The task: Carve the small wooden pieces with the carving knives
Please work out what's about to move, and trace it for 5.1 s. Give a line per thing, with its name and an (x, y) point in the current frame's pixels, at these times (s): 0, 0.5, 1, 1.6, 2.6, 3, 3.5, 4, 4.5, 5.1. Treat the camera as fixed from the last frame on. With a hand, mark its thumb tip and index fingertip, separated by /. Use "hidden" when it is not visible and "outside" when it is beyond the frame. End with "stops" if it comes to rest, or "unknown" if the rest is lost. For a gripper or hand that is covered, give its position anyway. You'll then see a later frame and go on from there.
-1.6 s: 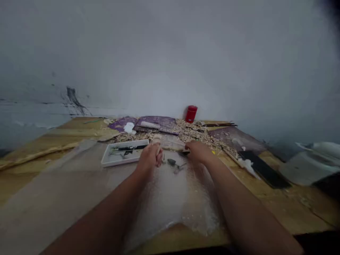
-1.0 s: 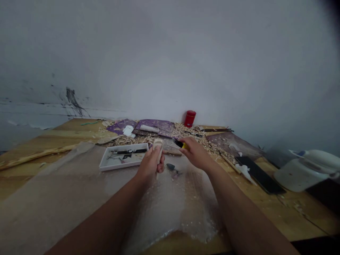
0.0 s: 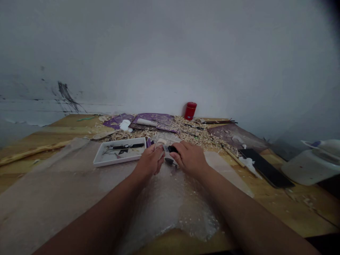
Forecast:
small pale wooden piece: (160, 147) (163, 150) (166, 151) (164, 153) (163, 147) stops
yellow and black carving knife: (175, 149) (177, 149) (198, 131) (178, 151) (178, 150) (178, 150) (195, 134) (177, 150) (178, 150) (182, 146)
left hand: (164, 145)/(163, 154) (167, 148)/(165, 158) (169, 149)/(167, 161) (168, 148)/(166, 161) (166, 146)/(163, 157) (166, 146)/(165, 158) (169, 148)/(164, 159) unknown
right hand: (170, 153)/(173, 149) (172, 153)/(175, 149) (194, 133)/(193, 134) (172, 155)/(175, 152) (173, 154)/(177, 152) (172, 155)/(178, 152) (192, 134)/(194, 138) (172, 154)/(176, 152) (172, 155)/(178, 151) (177, 149)/(181, 150)

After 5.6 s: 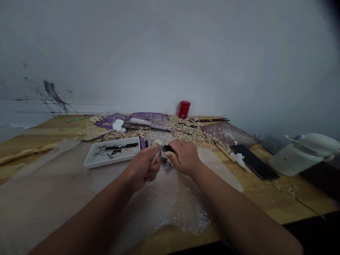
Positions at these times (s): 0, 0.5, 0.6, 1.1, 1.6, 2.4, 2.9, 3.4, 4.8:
small pale wooden piece: (157, 151) (163, 151) (160, 149) (158, 148) (161, 148) (159, 148) (158, 149) (161, 149) (164, 151)
yellow and black carving knife: (170, 149) (195, 128) (183, 134) (170, 150) (197, 125) (172, 150) (172, 147) (194, 129) (193, 129)
left hand: (160, 147)/(157, 159) (165, 152)/(160, 169) (162, 149)/(159, 165) (160, 147)/(157, 161) (164, 150)/(160, 165) (161, 147)/(157, 161) (161, 147)/(157, 160) (162, 148)/(157, 164) (164, 154)/(157, 168)
right hand: (165, 153)/(170, 151) (188, 130)/(187, 136) (183, 135)/(183, 139) (166, 156)/(169, 154) (192, 128)/(191, 135) (167, 155)/(170, 152) (166, 153)/(173, 149) (187, 132)/(188, 135) (183, 134)/(186, 138)

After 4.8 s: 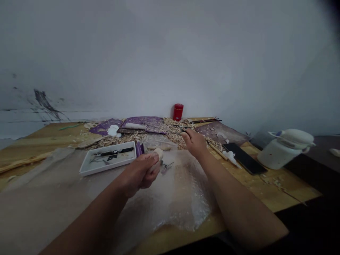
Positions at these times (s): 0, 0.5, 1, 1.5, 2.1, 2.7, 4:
small pale wooden piece: (158, 154) (155, 151) (154, 152) (152, 163) (156, 157) (155, 154) (157, 152)
yellow and black carving knife: (185, 131) (170, 147) (166, 154) (181, 134) (170, 151) (175, 149) (172, 149)
left hand: (159, 156)/(152, 170) (157, 150)/(159, 158) (157, 152)/(155, 162) (158, 159)/(155, 169) (162, 164)/(166, 154) (161, 155)/(161, 157) (163, 154)/(163, 160)
right hand: (177, 137)/(180, 140) (166, 151)/(170, 152) (163, 160)/(166, 160) (174, 139)/(177, 142) (159, 154)/(159, 149) (165, 151)/(162, 145) (167, 149)/(170, 149)

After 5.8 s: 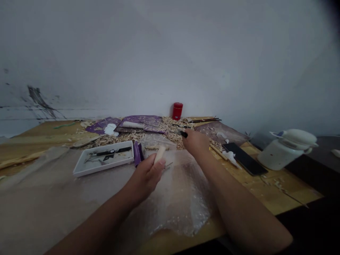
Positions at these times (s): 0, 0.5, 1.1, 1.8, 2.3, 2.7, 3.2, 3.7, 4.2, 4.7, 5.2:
small pale wooden piece: (159, 155) (153, 152) (153, 154) (158, 158) (152, 154) (152, 155) (154, 155) (157, 160) (156, 156) (159, 163) (155, 155)
yellow and black carving knife: (186, 135) (170, 148) (167, 151) (185, 136) (169, 150) (168, 153) (169, 152) (176, 144) (172, 156) (173, 158) (171, 155)
left hand: (163, 158)/(161, 168) (160, 155)/(161, 157) (158, 157)/(156, 160) (161, 160)/(159, 164) (159, 156)/(154, 163) (157, 157)/(154, 163) (159, 158)/(154, 165) (164, 163)/(159, 172) (161, 158)/(157, 168) (161, 163)/(160, 174) (162, 159)/(158, 164)
right hand: (182, 137)/(183, 138) (167, 148)/(169, 147) (164, 150)/(165, 149) (179, 139)/(181, 140) (165, 150)/(167, 149) (164, 154)/(165, 153) (165, 149)/(166, 149) (171, 143)/(174, 144) (167, 157)/(166, 156) (167, 160)/(167, 161) (166, 157)/(166, 156)

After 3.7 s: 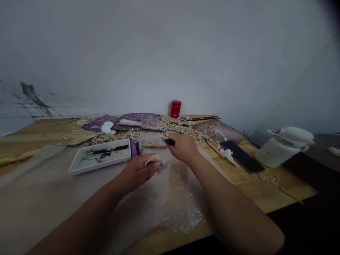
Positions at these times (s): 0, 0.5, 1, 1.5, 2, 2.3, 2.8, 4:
small pale wooden piece: (152, 159) (152, 156) (155, 163) (151, 154) (149, 152) (148, 149) (149, 151) (149, 155)
yellow and black carving knife: (173, 143) (168, 156) (168, 158) (167, 154) (162, 156) (162, 155) (164, 152) (166, 152)
left hand: (160, 163)/(155, 172) (157, 157)/(153, 168) (156, 163)/(156, 174) (157, 159)/(154, 163) (156, 157)/(151, 155) (155, 155)/(152, 150) (154, 156)/(146, 159) (154, 162)/(148, 166)
right hand: (168, 142)/(171, 143) (164, 157)/(163, 156) (163, 160)/(163, 160) (163, 156)/(162, 155) (159, 159)/(159, 157) (157, 157)/(155, 157) (158, 152)/(157, 152) (161, 149)/(161, 149)

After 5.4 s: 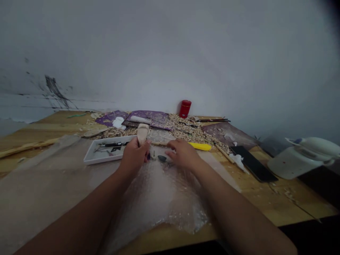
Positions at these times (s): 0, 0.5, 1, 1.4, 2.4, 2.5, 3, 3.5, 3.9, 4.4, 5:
small pale wooden piece: (142, 137) (148, 138) (155, 142) (159, 145) (162, 146) (162, 147) (161, 147) stops
small thin metal carving bit: (154, 155) (157, 153) (169, 141) (166, 144) hidden hidden hidden hidden hidden hidden hidden
left hand: (151, 141)/(147, 146) (155, 144)/(153, 147) (161, 149)/(158, 150) (163, 152)/(160, 151) (162, 154)/(163, 149) stops
right hand: (167, 151)/(168, 146) (161, 156)/(158, 156) (171, 141)/(170, 143) (170, 143)/(168, 143) (167, 146)/(167, 148) (166, 147)/(166, 151) (166, 147)/(166, 148) stops

